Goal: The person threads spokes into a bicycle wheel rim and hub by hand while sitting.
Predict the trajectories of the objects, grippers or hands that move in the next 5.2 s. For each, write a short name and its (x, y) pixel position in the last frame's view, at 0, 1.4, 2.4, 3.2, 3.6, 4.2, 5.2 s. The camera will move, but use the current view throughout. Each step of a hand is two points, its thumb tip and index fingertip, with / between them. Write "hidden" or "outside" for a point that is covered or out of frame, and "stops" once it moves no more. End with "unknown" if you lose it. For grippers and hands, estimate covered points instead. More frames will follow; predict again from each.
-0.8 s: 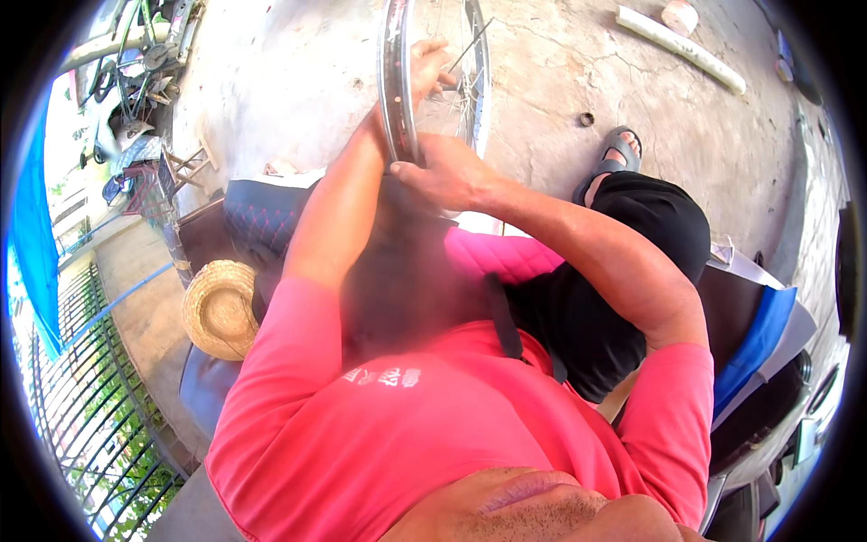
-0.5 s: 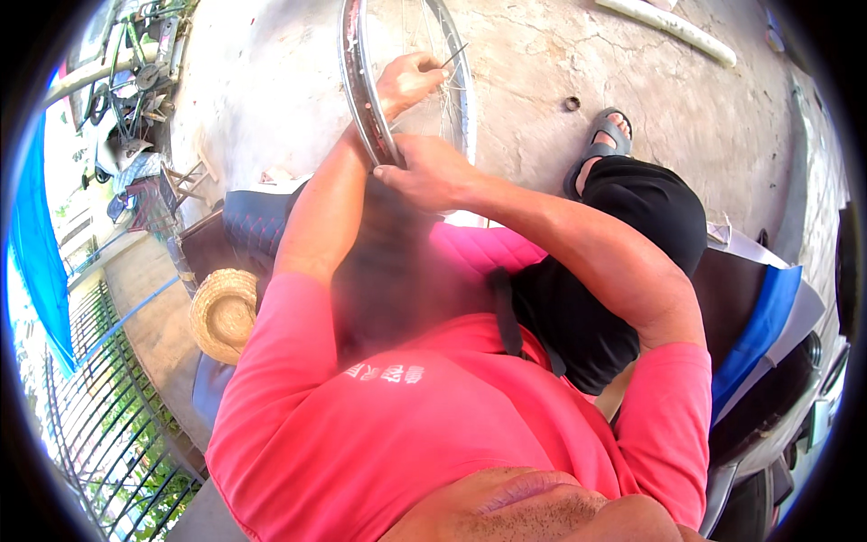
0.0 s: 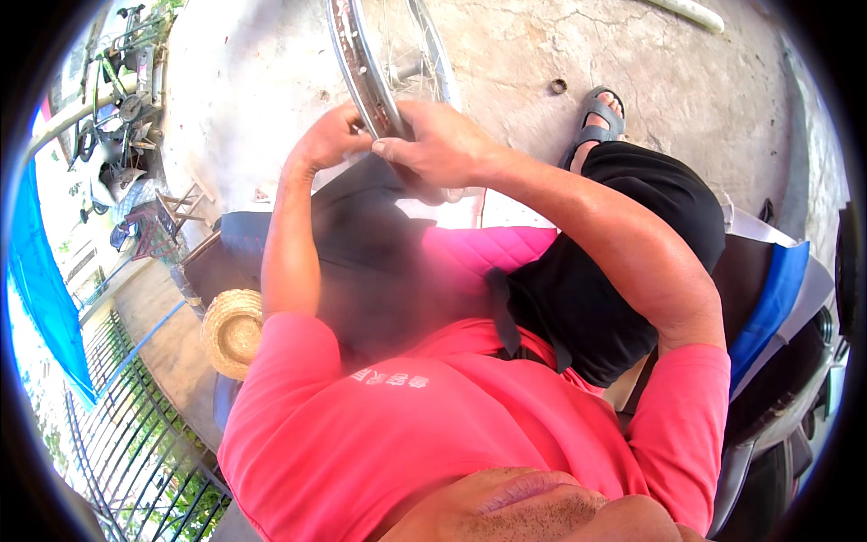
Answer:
silver spoked bicycle wheel: (400, 73) (384, 111) (387, 92) (389, 85) (381, 91) (355, 115) (383, 109)
left hand: (382, 137)/(387, 122) (379, 83)/(370, 78) (365, 66)/(357, 62) (427, 179)/(429, 155) (318, 64)/(340, 53) (310, 58)/(331, 59) (294, 71)/(315, 71)
right hand: (379, 148)/(388, 137) (393, 221)/(400, 203) (391, 203)/(397, 186) (388, 168)/(391, 152) (378, 182)/(393, 173) (402, 156)/(403, 145) (428, 104)/(433, 101)

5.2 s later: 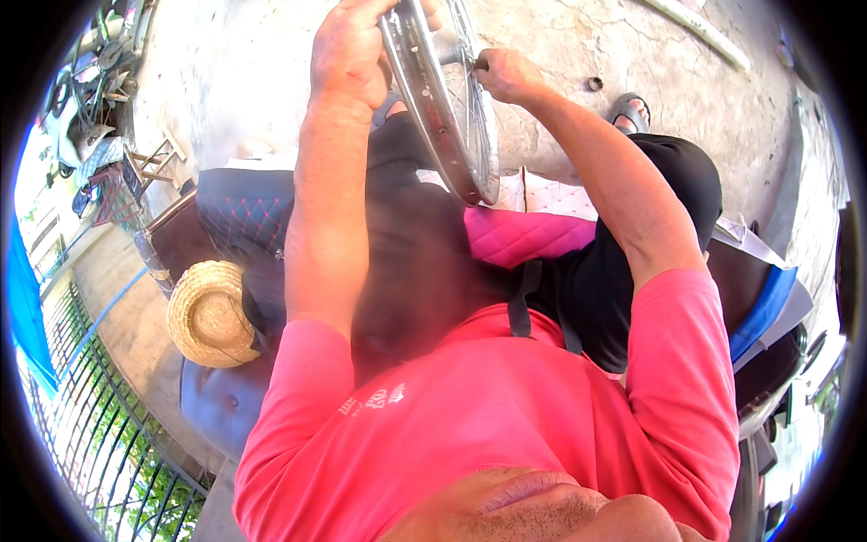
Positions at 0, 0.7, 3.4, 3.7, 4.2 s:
silver spoked bicycle wheel: (447, 65) (461, 61) (531, 55) (535, 53) (542, 51)
left hand: outside outside (508, 52)/(498, 54) (478, 62)/(468, 58) (468, 76)/(469, 71)
right hand: (480, 73)/(481, 71) (503, 43)/(485, 45) outside outside outside

